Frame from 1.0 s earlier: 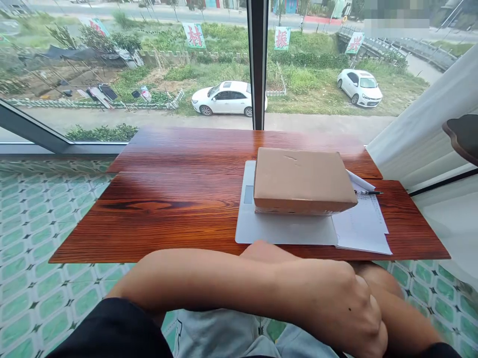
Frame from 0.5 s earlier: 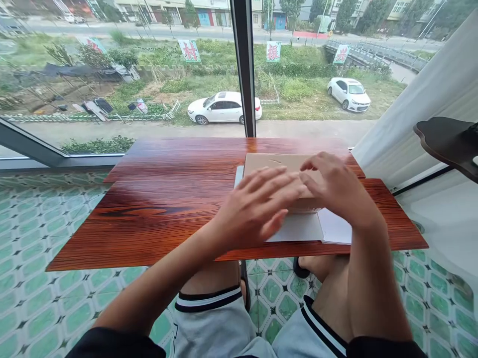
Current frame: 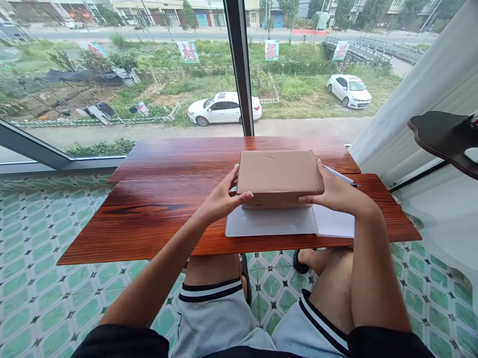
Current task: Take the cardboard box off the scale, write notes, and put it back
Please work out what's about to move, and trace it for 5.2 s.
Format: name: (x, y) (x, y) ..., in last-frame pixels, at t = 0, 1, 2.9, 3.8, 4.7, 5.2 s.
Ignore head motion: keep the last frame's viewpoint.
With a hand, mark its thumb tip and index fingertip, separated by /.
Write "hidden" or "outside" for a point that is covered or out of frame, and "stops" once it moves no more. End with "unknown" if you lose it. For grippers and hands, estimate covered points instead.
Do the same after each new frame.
brown cardboard box: (279, 177) (277, 146) (265, 141) (259, 139) stops
black pen: (350, 183) (350, 183) (350, 183) (342, 186) (357, 190) (383, 187)
right hand: (301, 201)/(306, 160) (298, 166)/(306, 138) (280, 148)/(292, 131) (344, 187)/(340, 182) (360, 183)/(354, 185) (364, 177)/(363, 185)

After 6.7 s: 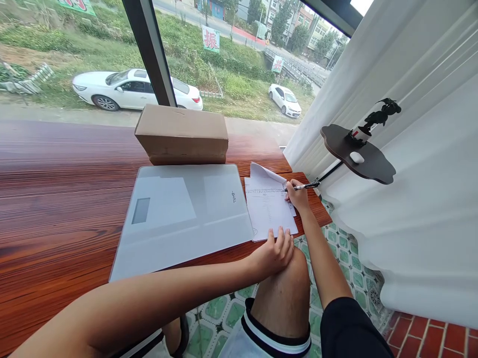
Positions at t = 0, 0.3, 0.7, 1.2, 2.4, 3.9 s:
black pen: (302, 187) (302, 187) (301, 187) (302, 187) (276, 181) (275, 185)
left hand: (288, 250)/(292, 237) (288, 251)/(292, 237) (288, 250)/(292, 237) (288, 251)/(293, 237) (284, 251)/(291, 237) (131, 116)/(132, 95)
right hand: (287, 183)/(289, 190) (288, 182)/(290, 189) (288, 182)/(289, 189) (288, 182)/(290, 190) (283, 186)/(283, 181) (296, 178)/(292, 182)

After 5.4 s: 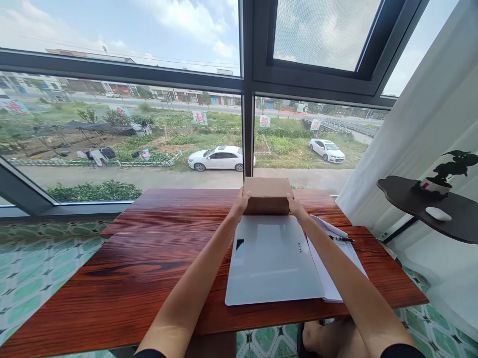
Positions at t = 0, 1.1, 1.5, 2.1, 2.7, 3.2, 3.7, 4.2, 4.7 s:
brown cardboard box: (267, 195) (281, 191) (288, 203) (287, 220) (281, 224) (282, 226) (287, 227) (287, 229) (285, 231)
left hand: (252, 191)/(248, 185) (258, 190)/(253, 178) (262, 202)/(257, 186) (263, 218)/(256, 201) (258, 227)/(250, 206) (256, 233)/(253, 211) (256, 231)/(258, 212) (257, 236)/(257, 218) (256, 240)/(255, 221)
right hand: (286, 192)/(283, 196) (306, 197)/(299, 197) (316, 214)/(304, 214) (321, 238)/(306, 230) (319, 243)/(304, 234) (318, 242)/(304, 240) (335, 239)/(326, 256) (332, 236)/(330, 257) (331, 239)/(331, 258)

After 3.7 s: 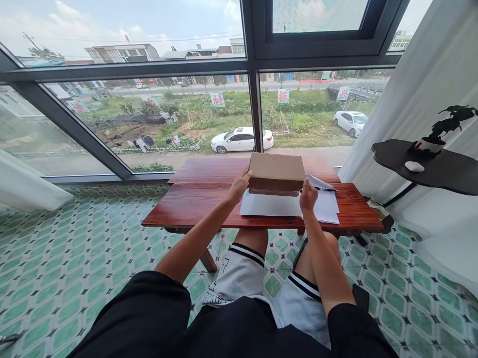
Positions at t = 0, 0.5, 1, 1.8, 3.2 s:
left hand: (253, 171)/(256, 162) (254, 176)/(256, 168) (254, 179)/(256, 171) (252, 178)/(254, 173) (255, 216)/(244, 190)
right hand: (307, 179)/(304, 193) (308, 179)/(306, 193) (308, 182)/(307, 194) (307, 180)/(308, 194) (292, 216)/(297, 192)

